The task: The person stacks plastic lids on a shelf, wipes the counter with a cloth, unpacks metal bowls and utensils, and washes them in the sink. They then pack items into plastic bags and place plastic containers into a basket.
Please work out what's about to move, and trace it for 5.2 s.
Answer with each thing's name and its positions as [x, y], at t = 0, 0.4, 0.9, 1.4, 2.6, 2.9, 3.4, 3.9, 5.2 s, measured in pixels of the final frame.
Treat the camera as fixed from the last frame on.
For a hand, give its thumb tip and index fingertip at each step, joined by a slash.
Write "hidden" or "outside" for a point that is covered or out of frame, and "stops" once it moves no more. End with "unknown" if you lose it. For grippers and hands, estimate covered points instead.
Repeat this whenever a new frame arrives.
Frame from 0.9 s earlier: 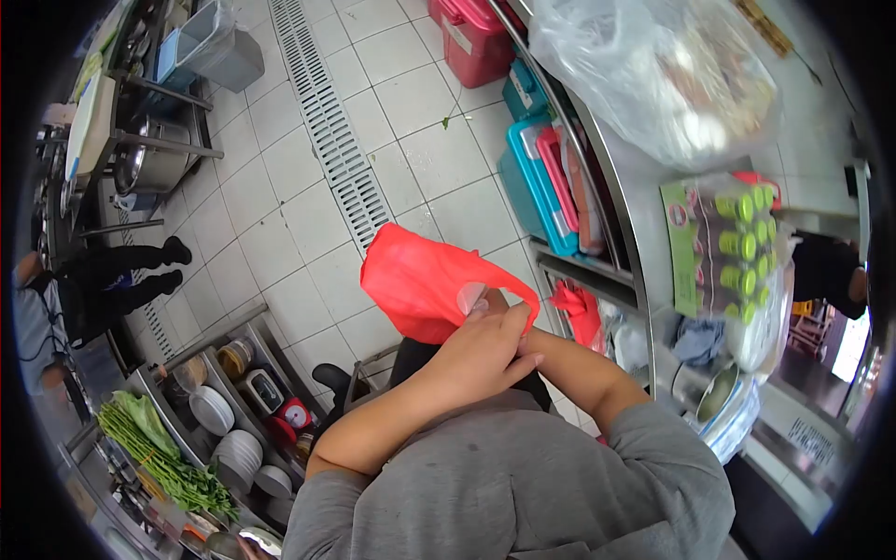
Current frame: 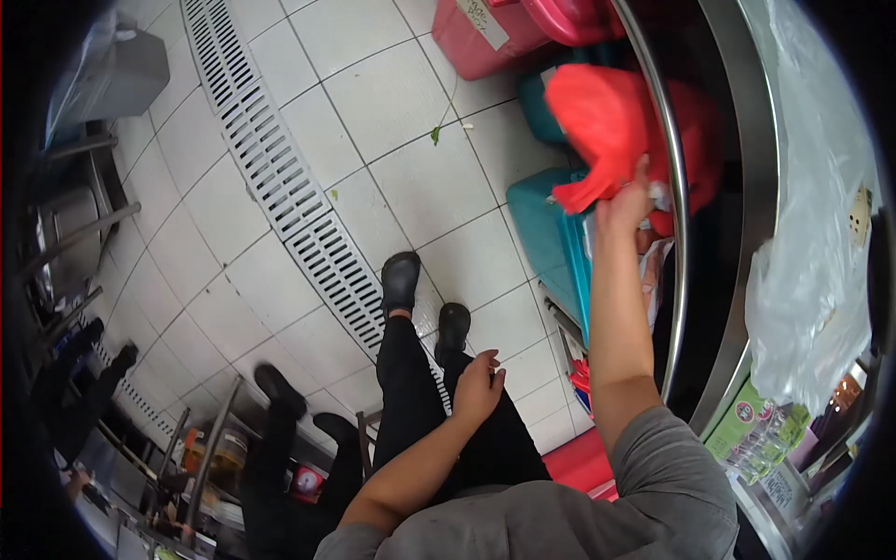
red plastic bag: [623, 129] [672, 93] [672, 81] hidden hidden hidden hidden hidden hidden
white perforated plastic basket: [657, 464] [657, 464] [657, 464] [657, 464] [646, 460] [644, 476] [623, 475] [652, 434] [644, 447]
left hand: [502, 373]/[495, 355] [507, 370]/[499, 356] [505, 357]/[497, 342] [401, 433]/[397, 413] [611, 516]/[622, 503] [597, 516]/[604, 508] [614, 497]/[620, 480] [653, 439]/[643, 437] [647, 460]/[638, 451]
right hand: [637, 156]/[639, 154] [693, 115]/[700, 119] [593, 172]/[636, 167] [535, 461]/[543, 446] [639, 462]/[625, 449] [634, 474]/[634, 467] [593, 483]/[594, 476] [617, 448]/[609, 440] [623, 444]/[628, 440]

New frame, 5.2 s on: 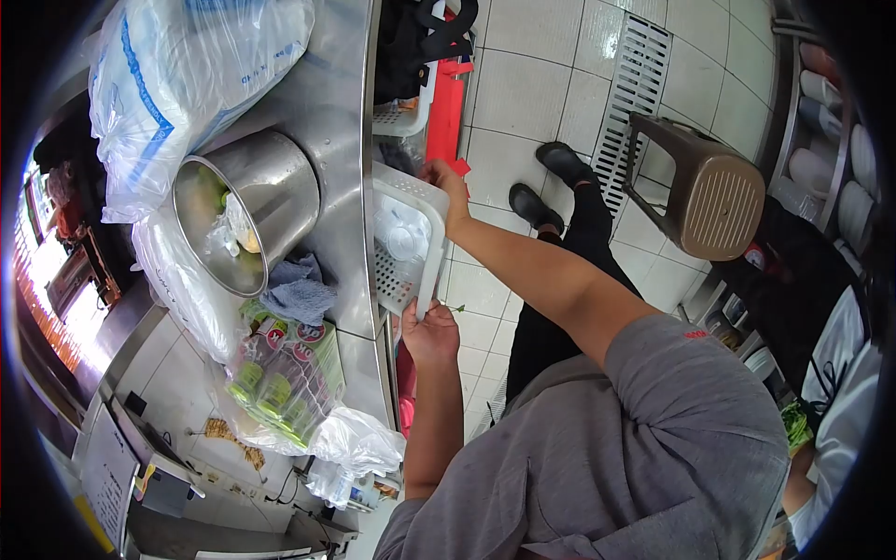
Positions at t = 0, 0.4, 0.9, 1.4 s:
white perforated plastic basket: [402, 238] [385, 209] [398, 198] [412, 205]
left hand: [413, 302]/[419, 281] [395, 263]/[403, 245] [390, 245]/[406, 233] [475, 337]/[460, 329]
right hand: [430, 169]/[420, 178] [401, 172]/[384, 173] [436, 119]/[428, 99] [616, 185]/[612, 173]

